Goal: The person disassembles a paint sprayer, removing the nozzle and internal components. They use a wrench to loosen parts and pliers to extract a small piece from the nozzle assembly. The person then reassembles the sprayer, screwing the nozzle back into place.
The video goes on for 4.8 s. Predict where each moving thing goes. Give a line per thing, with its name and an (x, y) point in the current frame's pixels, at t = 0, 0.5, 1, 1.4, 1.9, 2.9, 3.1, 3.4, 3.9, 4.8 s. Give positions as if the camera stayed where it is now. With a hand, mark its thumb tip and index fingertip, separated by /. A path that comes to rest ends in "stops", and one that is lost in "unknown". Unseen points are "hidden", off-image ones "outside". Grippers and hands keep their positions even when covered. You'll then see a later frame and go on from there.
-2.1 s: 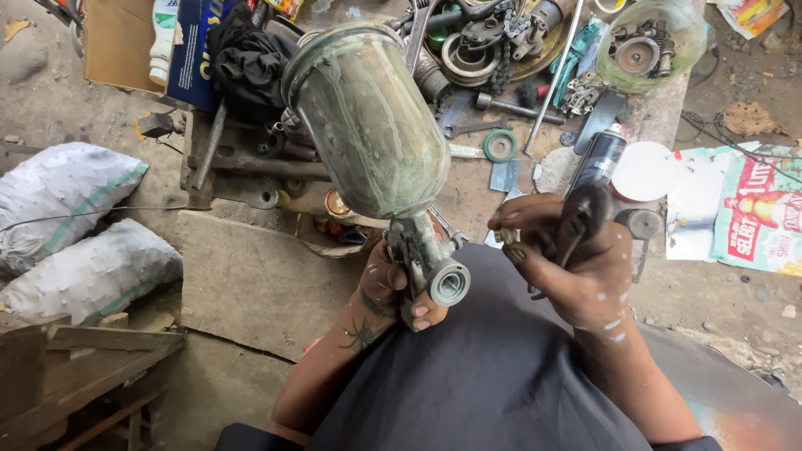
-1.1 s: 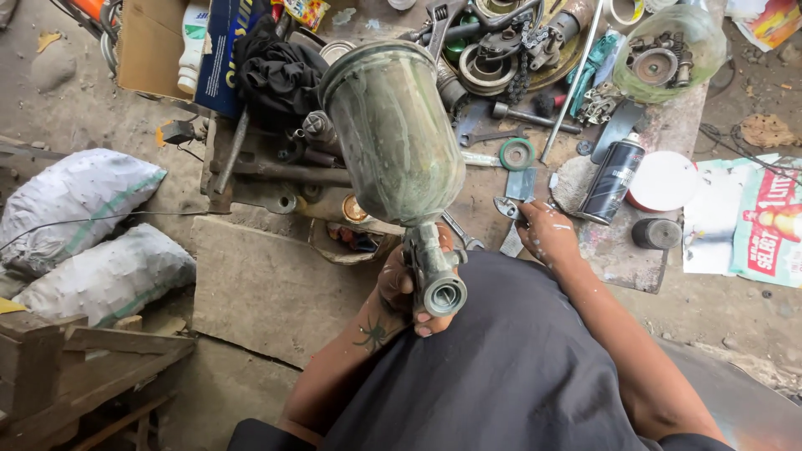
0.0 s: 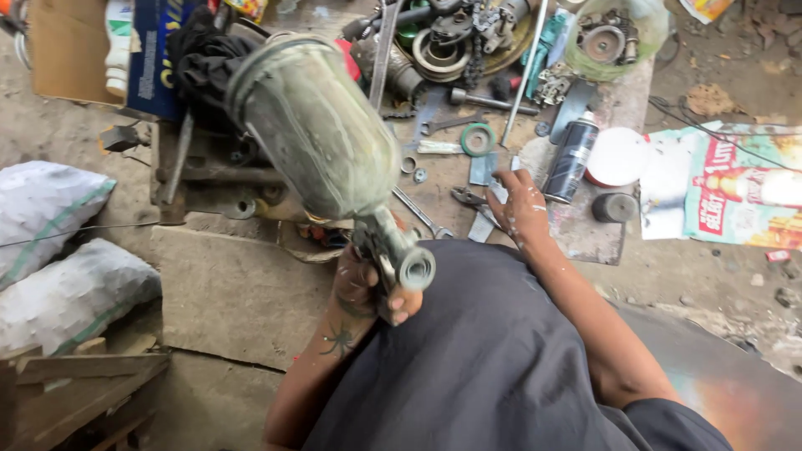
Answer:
metal paint spray gun with cup: (341, 173) (435, 174) (431, 176) (430, 180) (439, 173) stops
metal slip-joint pliers: (482, 204) (492, 217) stops
small brass nozzle: hidden (561, 200) (617, 230) (632, 240) (600, 266) (583, 266) (577, 261) (563, 264) (519, 266) (524, 261)
left hand: (370, 277)/(405, 238) (442, 217)/(433, 207) (441, 212)/(422, 201) (423, 225)/(406, 203) (580, 259)/(598, 237) (600, 282)/(598, 249) (599, 268)/(594, 238) (576, 273)/(571, 246) (535, 272)/(526, 254) (519, 272)/(506, 254)
right hand: (487, 193)/(495, 177) (568, 205)/(566, 187) (597, 237)/(632, 223) (609, 248)/(641, 229) (588, 283)/(609, 252) (589, 273)/(585, 263) (588, 257)/(580, 255) (575, 259)/(562, 255) (531, 268)/(528, 265) (523, 284)/(554, 268)

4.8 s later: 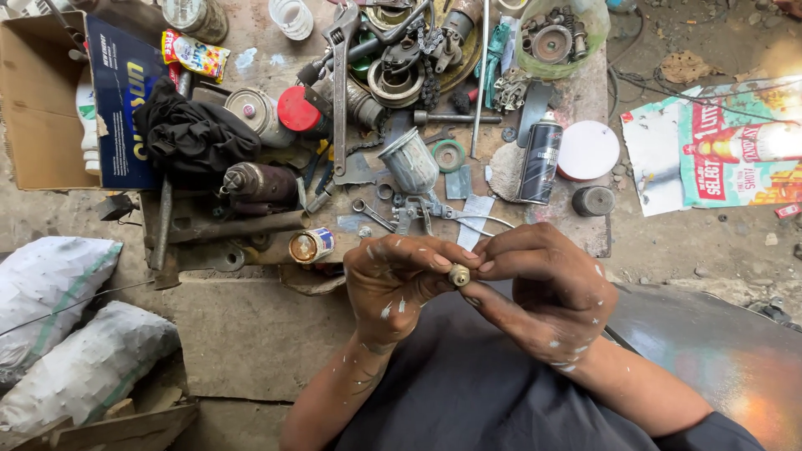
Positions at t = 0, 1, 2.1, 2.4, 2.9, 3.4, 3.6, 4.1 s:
metal slip-joint pliers: (466, 218) (466, 218) (466, 218) (454, 219) (476, 211) (497, 211) (503, 229) (454, 264)
small brass nozzle: (459, 274) (462, 271) (363, 205) (362, 218) (360, 242) (384, 252) (390, 247) (395, 260)
left hand: (456, 286)/(438, 271) (455, 290)/(442, 267) (355, 215)/(356, 196) (346, 239)/(344, 232) (372, 248)/(356, 227) (382, 257)/(390, 239) (387, 252)/(394, 227) (383, 260)/(399, 252)
right hand: (465, 296)/(488, 277) (469, 291)/(487, 268) (478, 199)/(482, 184) (459, 233)/(451, 209) (484, 227)/(483, 213) (495, 225)/(487, 210) (496, 239)/(493, 235) (449, 279)/(443, 240)

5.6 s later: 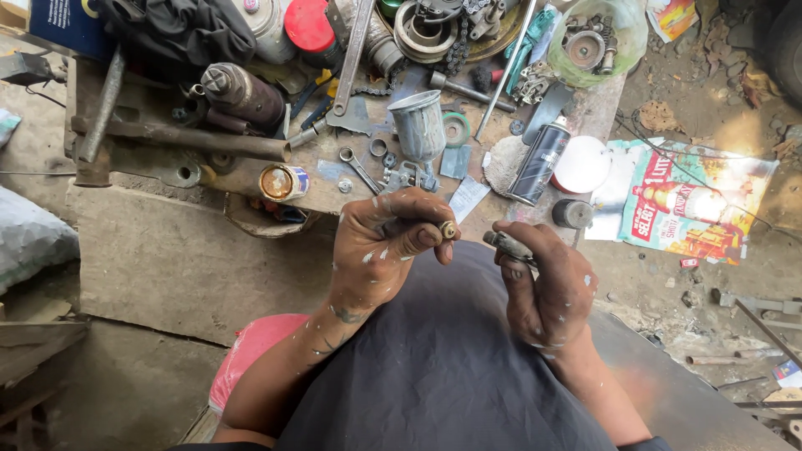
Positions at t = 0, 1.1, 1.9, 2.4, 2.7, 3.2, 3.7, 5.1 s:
metal slip-joint pliers: (511, 247) (490, 251) (508, 282) (514, 261) (522, 251) (467, 223) (331, 215) (213, 161)
small brass nozzle: (449, 231) (447, 225) (427, 210) (418, 202) (417, 200) (354, 199) (196, 167) (192, 166)
left hand: (435, 230)/(444, 215) (441, 233)/(441, 209) (419, 215)/(424, 196) (411, 205)/(415, 193) (411, 206)/(413, 190) (354, 207)/(342, 198) (212, 173)/(186, 163) (202, 161)/(179, 163)
right hand: (507, 255)/(495, 217) (489, 256)/(485, 230) (504, 264)/(500, 231) (508, 254)/(497, 222) (514, 243)/(504, 207) (470, 239)/(472, 211) (369, 244)/(360, 211) (280, 178)/(249, 158)

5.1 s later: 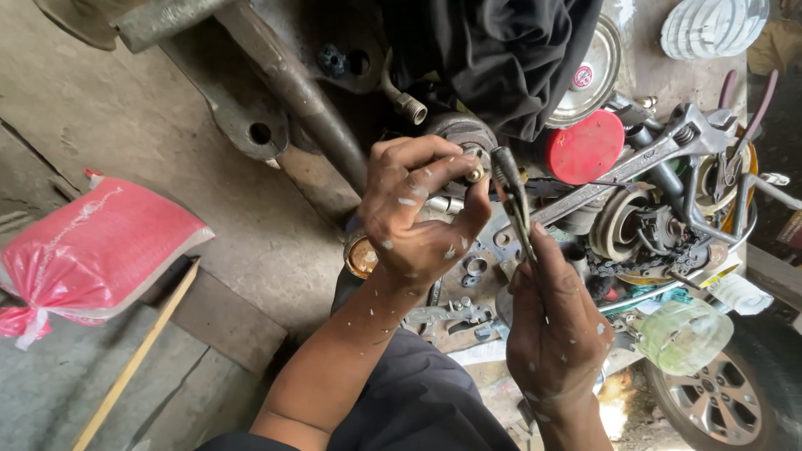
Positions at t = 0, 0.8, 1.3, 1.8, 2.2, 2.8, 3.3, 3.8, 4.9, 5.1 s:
metal slip-joint pliers: (516, 207) (524, 212) (516, 210) (535, 259) (552, 254) (560, 242) (568, 239) (551, 236) (546, 227) (537, 227)
small brass nozzle: (474, 173) (474, 176) (487, 182) (510, 177) (495, 185) (503, 191) (503, 195) (503, 193) (496, 190) (497, 190)
left hand: (487, 176)/(473, 158) (483, 188)/(471, 163) (500, 202)/(487, 166) (516, 198)/(509, 161) (507, 188)/(493, 173) (509, 193)/(497, 179) (509, 195)/(497, 182) (511, 194)/(495, 181) (503, 195)/(494, 180) (504, 193)/(494, 180)
right hand: (531, 275)/(538, 231) (539, 275)/(547, 239) (537, 268)/(541, 233) (543, 304)/(552, 268) (553, 311)/(567, 269) (569, 298)/(584, 270) (576, 297)/(590, 264) (566, 293)/(572, 253) (554, 284)/(565, 249) (549, 279)/(549, 243)

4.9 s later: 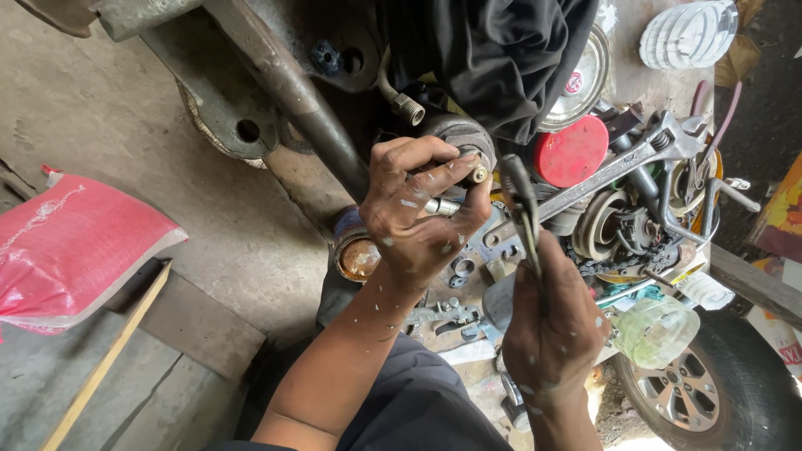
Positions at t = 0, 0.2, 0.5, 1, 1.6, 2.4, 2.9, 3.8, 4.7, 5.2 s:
metal slip-joint pliers: (524, 213) (516, 212) (506, 204) (498, 207) (525, 212) (516, 207) (511, 211) (519, 213) (511, 216) (503, 216)
left hand: (484, 179)/(478, 161) (485, 177)/(478, 161) (492, 177)/(475, 158) (490, 180)/(473, 161) (475, 177)/(473, 156) (469, 171)/(469, 151) (465, 169)/(465, 149) (468, 184)/(473, 157) (474, 191)/(476, 163) (471, 192)/(474, 163)
right hand: (529, 269)/(542, 235) (526, 264)/(527, 228) (521, 260)/(523, 220) (513, 257)/(517, 217) (542, 271)/(545, 230) (529, 262)/(536, 220) (523, 254)/(522, 221) (535, 262)/(534, 227) (526, 259)/(524, 224) (515, 254)/(516, 220)

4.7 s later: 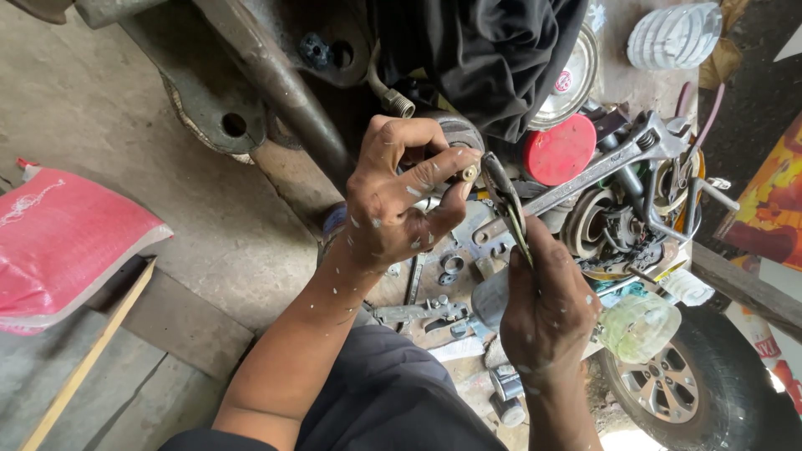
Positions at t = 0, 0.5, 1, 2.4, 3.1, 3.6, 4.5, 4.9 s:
metal slip-joint pliers: (509, 209) (501, 209) (526, 229) (497, 219) (492, 211) (508, 220) (482, 208) (484, 206)
left hand: (474, 183)/(477, 153) (471, 183)/(475, 154) (467, 181)/(478, 153) (464, 181)/(476, 156) (470, 185)/(474, 156) (459, 182)/(471, 158) (465, 185)/(463, 158) (458, 187)/(460, 156)
right hand: (523, 253)/(522, 217) (512, 247)/(514, 213) (533, 266)/(533, 233) (505, 254)/(506, 224) (503, 255)/(504, 223) (516, 269)/(517, 231) (495, 259)/(495, 225) (495, 255)/(499, 221)

